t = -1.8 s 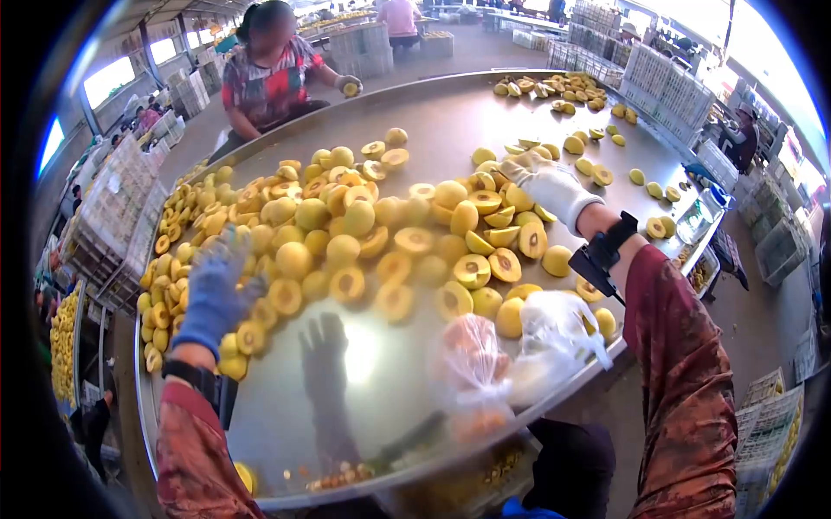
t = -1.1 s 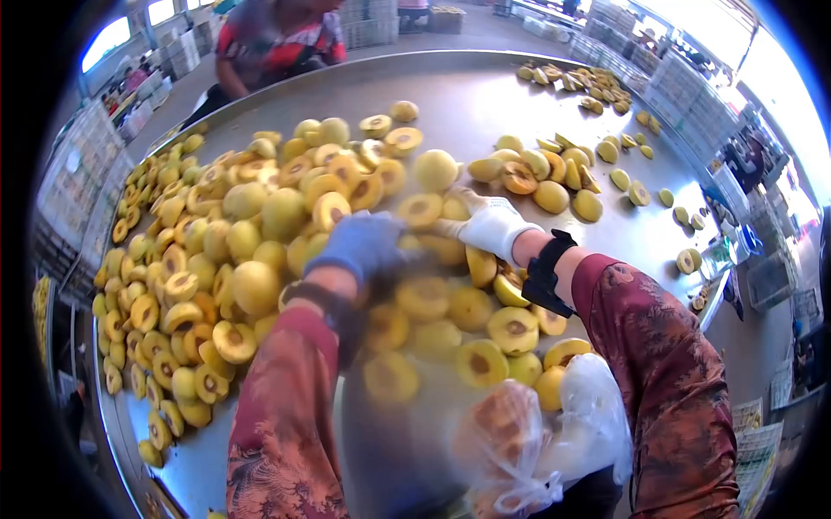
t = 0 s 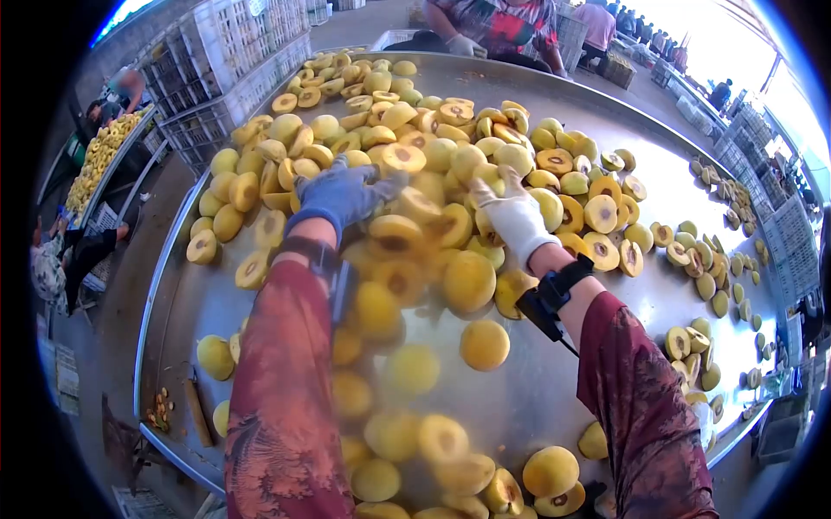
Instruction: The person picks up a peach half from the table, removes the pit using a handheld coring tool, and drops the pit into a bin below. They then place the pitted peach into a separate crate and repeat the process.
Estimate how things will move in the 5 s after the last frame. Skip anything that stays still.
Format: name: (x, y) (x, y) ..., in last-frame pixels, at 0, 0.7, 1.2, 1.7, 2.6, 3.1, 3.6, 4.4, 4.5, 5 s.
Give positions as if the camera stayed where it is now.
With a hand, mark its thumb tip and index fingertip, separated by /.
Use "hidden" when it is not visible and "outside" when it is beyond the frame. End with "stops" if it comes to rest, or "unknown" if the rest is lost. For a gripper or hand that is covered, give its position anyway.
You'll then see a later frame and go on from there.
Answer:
black-handled coring tool: (582, 514) (582, 514) (578, 515) outside outside outside outside outside outside outside
bunch of yellow peach halves: (409, 363) (393, 438) (418, 451) (428, 455) (388, 432) stops
left hand: (402, 181)/(364, 169) (360, 455)/(352, 398) outside (564, 494)/(565, 439) unknown
right hand: (467, 191)/(500, 172) (455, 464)/(440, 427) (590, 508)/(586, 497) (588, 511)/(583, 504) outside outside outside outside outside outside

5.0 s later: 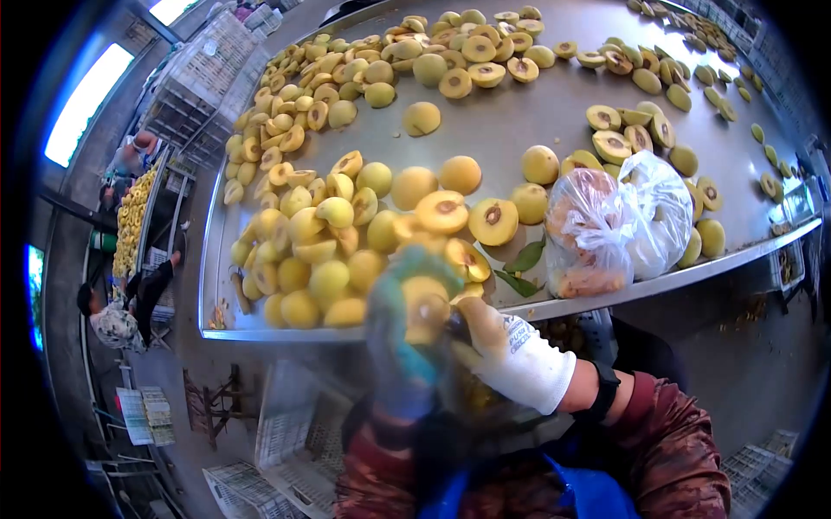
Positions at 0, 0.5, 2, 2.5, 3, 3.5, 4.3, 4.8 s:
black-handled coring tool: (457, 327) (460, 344) (491, 380) (493, 380) (501, 358) hidden hidden (545, 328)
yellow peach half: (422, 309) (453, 319) (469, 333) (478, 327) (507, 314) (338, 390) (504, 366) (496, 390)
left hand: (392, 293)/(411, 255) (408, 309)/(433, 277) (496, 341)/(500, 316) (510, 340)/(514, 322) (482, 276)/(502, 251) (261, 324)/(335, 283) (480, 343)/(481, 317) (480, 369)/(484, 327)
right hand: (456, 351)/(456, 316) (463, 337)/(450, 347) (485, 418)/(493, 416) (484, 413)/(495, 406) (499, 374)/(505, 351) (527, 364)/(523, 359) (494, 383)/(492, 362) (519, 372)/(520, 346)

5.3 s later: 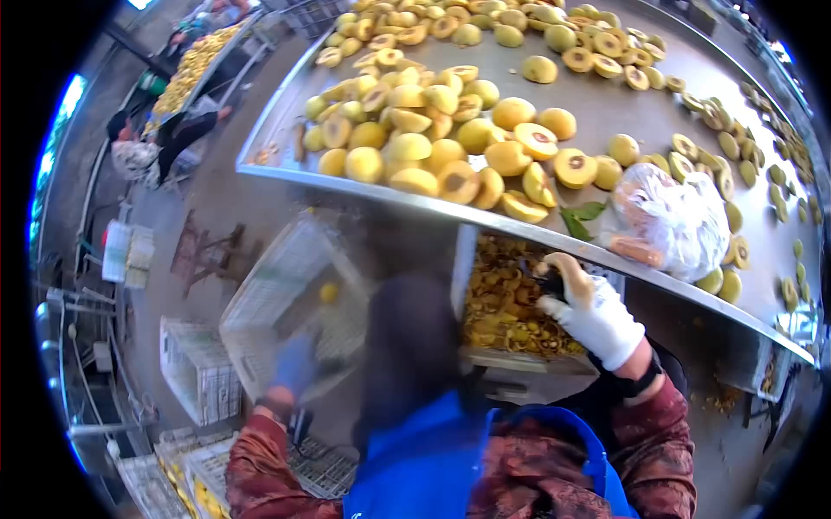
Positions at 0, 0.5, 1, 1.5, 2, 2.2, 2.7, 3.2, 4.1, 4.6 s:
black-handled coring tool: (552, 283) (533, 262) (530, 263) (558, 338) (589, 275) (574, 204) (580, 221) (537, 247) (585, 220) (592, 216)
yellow peach half: (328, 293) (289, 337) hidden hidden hidden hidden (363, 260) stops
yellow peach half: (413, 182) (413, 182) (413, 182) (419, 185) (426, 171) (478, 178) (520, 203) (525, 211) (543, 229) (539, 213)
white plastic crate: (296, 309) (305, 312) (322, 298) (318, 279) stops
left hand: (337, 364)/(317, 326) (352, 335)/(349, 335) (407, 281)/(400, 276) (409, 194)/(425, 158) (420, 171)/(429, 139) (468, 162)/(478, 141) (507, 155)/(538, 160) (532, 183)/(541, 173) (558, 186)/(564, 189) (532, 174)/(552, 165)
right hand: (545, 300)/(550, 261) (526, 274)/(531, 253) (513, 285)/(519, 256) (536, 346)/(541, 329) (563, 298)/(573, 268) (544, 214)/(566, 185) (557, 226)/(578, 200) (522, 264)/(535, 238) (561, 229)/(576, 200) (571, 201)/(558, 209)

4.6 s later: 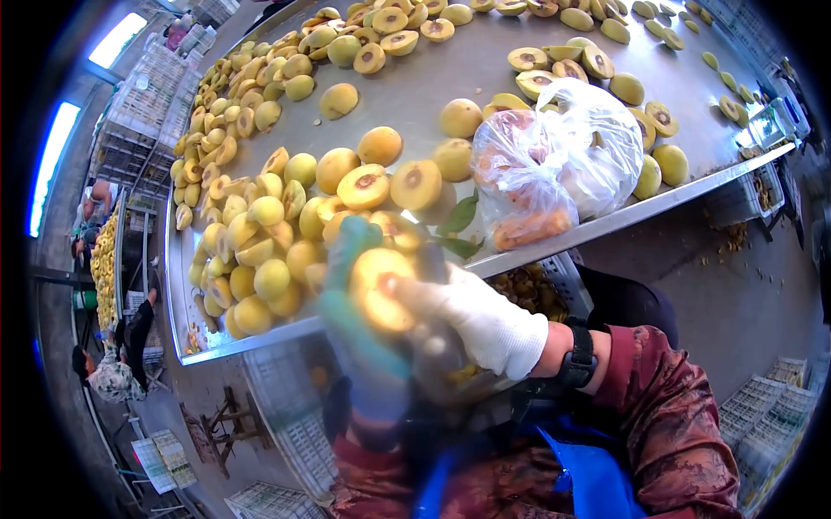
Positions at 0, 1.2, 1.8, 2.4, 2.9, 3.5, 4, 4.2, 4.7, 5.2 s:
black-handled coring tool: (430, 263) (415, 327) (413, 320) (424, 345) (432, 337) (433, 334) (434, 338) (438, 345) (455, 355) (455, 351)
yellow peach half: (384, 289) (377, 316) (373, 292) (403, 306) (405, 296) (408, 296) (413, 304) (413, 308) (429, 314) (433, 309)
left hand: (319, 297)/(354, 241) (311, 285)/(374, 262) (362, 306)/(349, 249) (396, 287)/(415, 261) (404, 279)/(412, 247) (409, 283)/(412, 254) (404, 285)/(412, 250) (428, 297)/(431, 264) (455, 308)/(462, 279) (447, 302)/(465, 265)
right hand: (386, 278)/(391, 284) (412, 350)/(415, 317) (404, 351)/(412, 315) (420, 369)/(420, 341) (422, 369)/(415, 339) (429, 359)/(427, 326) (427, 374)/(414, 354) (432, 376)/(439, 366) (447, 389)/(469, 392) (459, 382)/(478, 399)

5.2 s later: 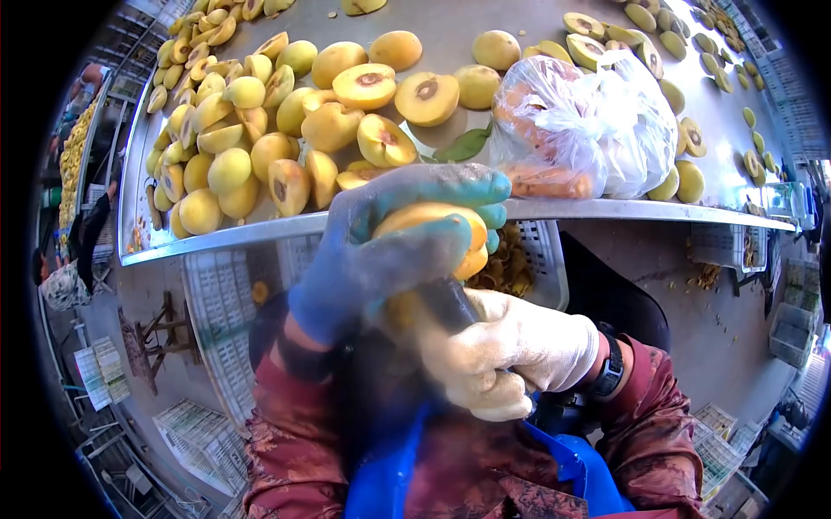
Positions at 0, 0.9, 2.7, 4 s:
black-handled coring tool: (448, 302) hidden hidden (362, 247)
yellow peach half: (434, 239) (280, 201) hidden (261, 321)
yellow peach half: (364, 178) (364, 178) hidden (320, 215)
left hand: (462, 234)/(489, 194) (204, 170)/(280, 117) unknown
right hand: (450, 347)/(462, 370) (483, 311)/(470, 294) unknown

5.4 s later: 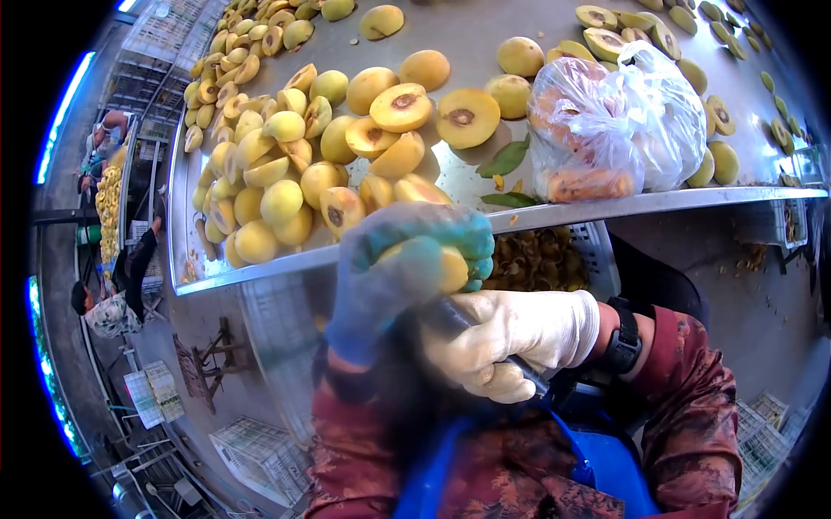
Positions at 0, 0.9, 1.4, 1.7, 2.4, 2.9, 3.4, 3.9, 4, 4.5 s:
black-handled coring tool: (448, 320) (494, 309) (481, 275) (472, 244) (469, 249) (464, 268) (456, 274) (447, 275) (448, 279) (456, 268)
yellow peach half: (428, 267) (277, 312) hidden hidden hidden hidden hidden hidden hidden hidden
yellow peach half: (341, 210) (341, 210) (346, 210) (364, 229) (430, 235) (439, 248) (438, 244) (438, 248) (441, 250) (450, 224)
left hand: (412, 250)/(457, 220) (253, 282)/(226, 252) (348, 221)/(345, 182) (351, 210)/(345, 177) (370, 210)/(413, 167) (392, 232)/(411, 193) (417, 237)/(410, 189) (394, 230)/(408, 184) (405, 228)/(419, 192) (415, 236)/(419, 168)
right hand: (448, 364)/(464, 365) (520, 306)/(512, 296) (471, 306)/(470, 270) (446, 280)/(460, 226) (464, 251)/(443, 228) (472, 246)/(457, 281) (472, 241)/(422, 260) (457, 252)/(432, 285) (458, 253)/(434, 290) (446, 297)/(451, 260)

